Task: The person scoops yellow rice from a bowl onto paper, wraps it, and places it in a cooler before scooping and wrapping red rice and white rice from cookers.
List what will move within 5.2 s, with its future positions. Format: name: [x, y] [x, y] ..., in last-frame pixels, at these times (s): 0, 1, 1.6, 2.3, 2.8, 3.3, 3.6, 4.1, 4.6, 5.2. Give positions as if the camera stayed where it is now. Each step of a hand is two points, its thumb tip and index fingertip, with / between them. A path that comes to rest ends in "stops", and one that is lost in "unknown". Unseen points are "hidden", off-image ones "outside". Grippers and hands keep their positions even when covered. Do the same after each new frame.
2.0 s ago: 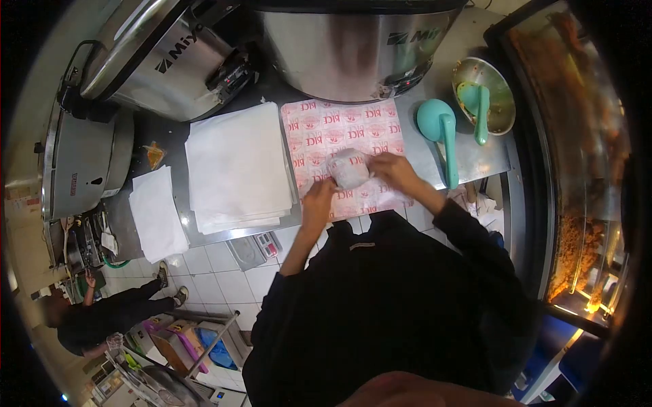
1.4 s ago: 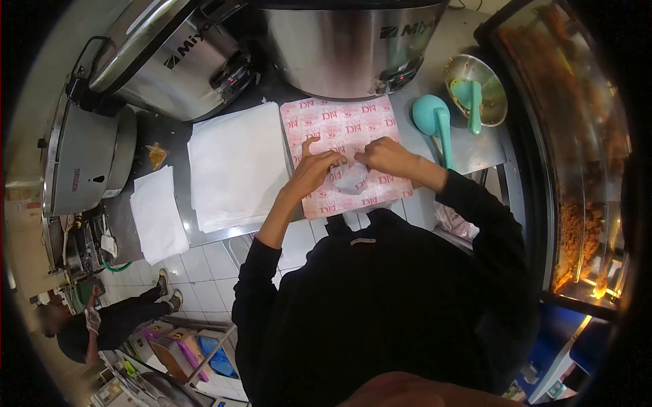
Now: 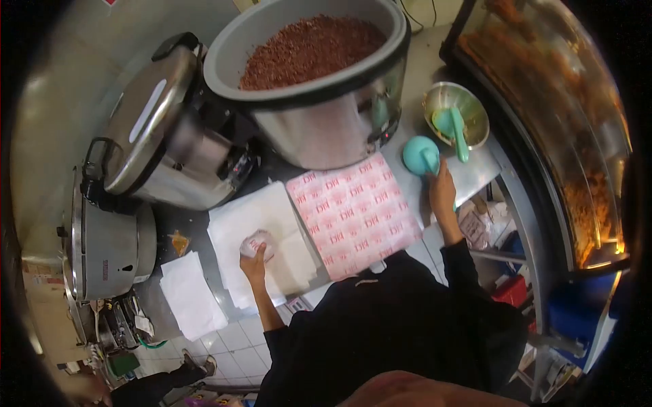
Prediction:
teal round rice scoop: [423, 158] [269, 70] [324, 74] [291, 37] [261, 73] [247, 67] [256, 71] [263, 53] [260, 71] [273, 85]
left hand: [264, 244]/[248, 240] [200, 112]/[160, 122] [183, 111]/[157, 121] [176, 110]/[154, 116] [178, 104]/[160, 108] [187, 93]/[160, 101] [189, 90]/[162, 99] [177, 94]/[160, 98] [183, 89]/[166, 93] [187, 82]/[167, 87]
right hand: [430, 174]/[443, 156] [255, 59]/[267, 57] [315, 68]/[328, 66] [286, 28]/[293, 35] [269, 61]/[270, 62] [254, 53]/[253, 61] [266, 58]/[269, 62] [266, 37]/[268, 46] [270, 56]/[277, 58] [285, 78]/[294, 77]

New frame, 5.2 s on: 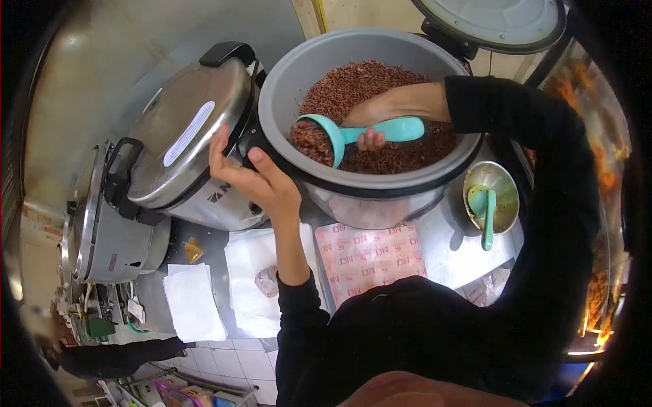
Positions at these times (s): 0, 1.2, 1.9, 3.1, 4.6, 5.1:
pink-printed paper wrapper for red rice: [370, 259] [370, 259] [370, 259] [379, 294] [372, 275] [377, 287]
teal round rice scoop: [331, 138] [380, 274] [385, 265] [440, 244] stops
portion of red rice: [311, 141] hidden [373, 313] [373, 313] [373, 313] hidden
left hand: [252, 149]/[223, 139] [377, 311]/[350, 288] [366, 322]/[361, 299] [339, 312]/[341, 308] [391, 308]/[381, 291] [377, 312]/[373, 299]
right hand: [345, 136]/[356, 140] [388, 290]/[382, 270] [400, 278]/[402, 253] [422, 293]/[419, 290] [382, 280]/[377, 275] [393, 308]/[392, 298]

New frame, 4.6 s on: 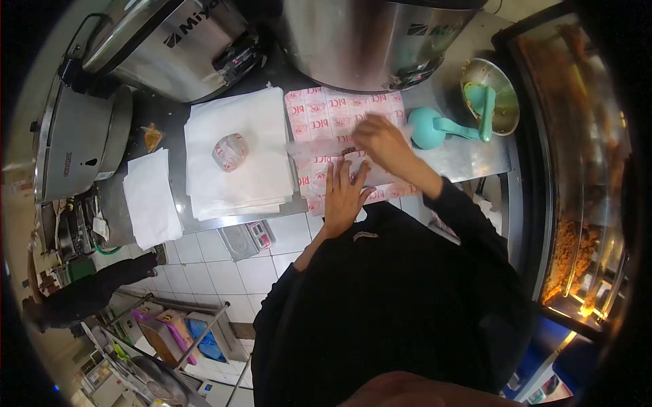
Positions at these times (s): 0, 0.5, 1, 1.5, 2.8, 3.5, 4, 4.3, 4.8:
rice ball wrapped in pink-printed paper: [230, 152] [230, 152] [230, 152] [230, 152] [230, 152] [230, 152] [226, 166] [425, 286] outside
pink-printed paper wrapper for red rice: [349, 158] [355, 171] [356, 170] [358, 172] [349, 190] [279, 213] [188, 233] [347, 286] [465, 398]
left hand: [372, 189]/[361, 163] [355, 191]/[352, 171] [340, 177]/[331, 156] [339, 173]/[331, 158] [337, 173]/[337, 153] [285, 242]/[262, 194] [214, 248]/[198, 210] [407, 330]/[413, 282] outside/[480, 400]
right hand: [363, 147]/[358, 140] [376, 186]/[375, 172] [373, 171]/[372, 162] [377, 171]/[378, 154] [368, 194]/[363, 188] [256, 204]/[234, 173] [225, 184]/[227, 153] [430, 309]/[435, 282] outside

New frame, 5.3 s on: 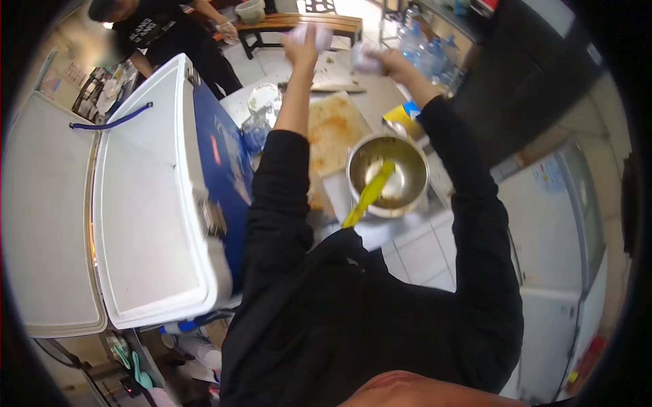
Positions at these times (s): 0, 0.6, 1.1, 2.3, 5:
rice ball wrapped in pink-printed paper: [367, 58] [327, 95] [335, 85] hidden hidden
pink-printed paper wrapper for red rice: [312, 39] [306, 99] [305, 96] hidden hidden
left hand: [316, 30]/[282, 35] [306, 89]/[294, 77] [229, 206]/[243, 214] outside unknown
right hand: [363, 51]/[364, 50] [322, 90]/[334, 79] [326, 61]/[323, 30] [151, 376]/[142, 369] unknown

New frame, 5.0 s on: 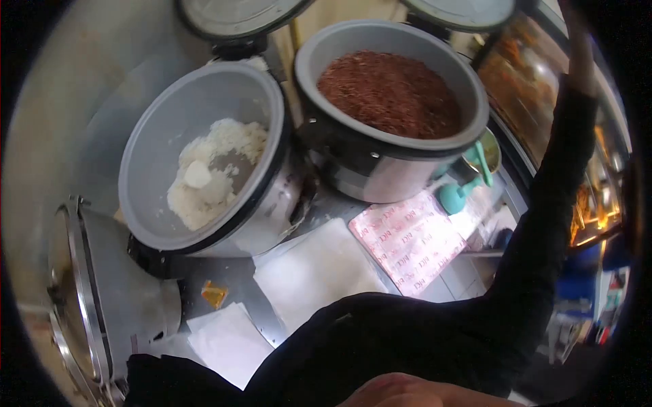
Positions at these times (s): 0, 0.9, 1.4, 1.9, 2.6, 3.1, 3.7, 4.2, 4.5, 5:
teal round rice scoop: [454, 196] [454, 196] [454, 196] [454, 196] [454, 196] [451, 201] [164, 155] [237, 161] [243, 211] [193, 171]
hinged lid of the red rice cooker: [461, 10] outside outside outside [388, 31] stops
stack of pink-printed wrapping papers: [407, 241] [407, 241] [407, 241] [407, 241] [443, 233] [425, 232] [369, 274] stops
white rice paddle: [198, 175] [198, 175] [198, 175] [198, 175] [198, 175] [198, 175] [198, 175] [198, 175] [208, 170] [223, 170]
left hand: [111, 357]/[97, 349] [350, 182]/[341, 167] unknown

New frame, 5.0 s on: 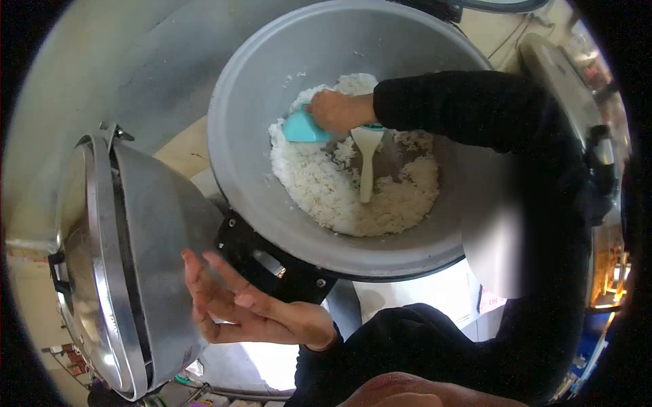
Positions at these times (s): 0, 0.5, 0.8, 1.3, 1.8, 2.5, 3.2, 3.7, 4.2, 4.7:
teal round rice scoop: [308, 127] [387, 192] [338, 101] [410, 177] [329, 191] [323, 198] [475, 163] [451, 292] [423, 300] [448, 303]
portion of white rice: hidden hidden hidden hidden [311, 197] [307, 212] [469, 193] [445, 297] [436, 309] [426, 321]
left hand: [236, 307]/[193, 292] [222, 292]/[186, 285] [236, 309]/[196, 303] [232, 310]/[191, 301] [244, 312]/[207, 306] [238, 305]/[213, 301] [275, 299]/[239, 283] [415, 334]/[392, 317] [416, 338]/[387, 317] [416, 347]/[403, 352]
right hand: [332, 118]/[327, 113] [389, 179]/[407, 177] [339, 88]/[352, 105] [417, 167]/[413, 170] [335, 190]/[355, 197] [335, 186]/[347, 193] [496, 166]/[510, 212] [465, 289]/[450, 295] [428, 316]/[425, 299] [461, 309]/[467, 288]

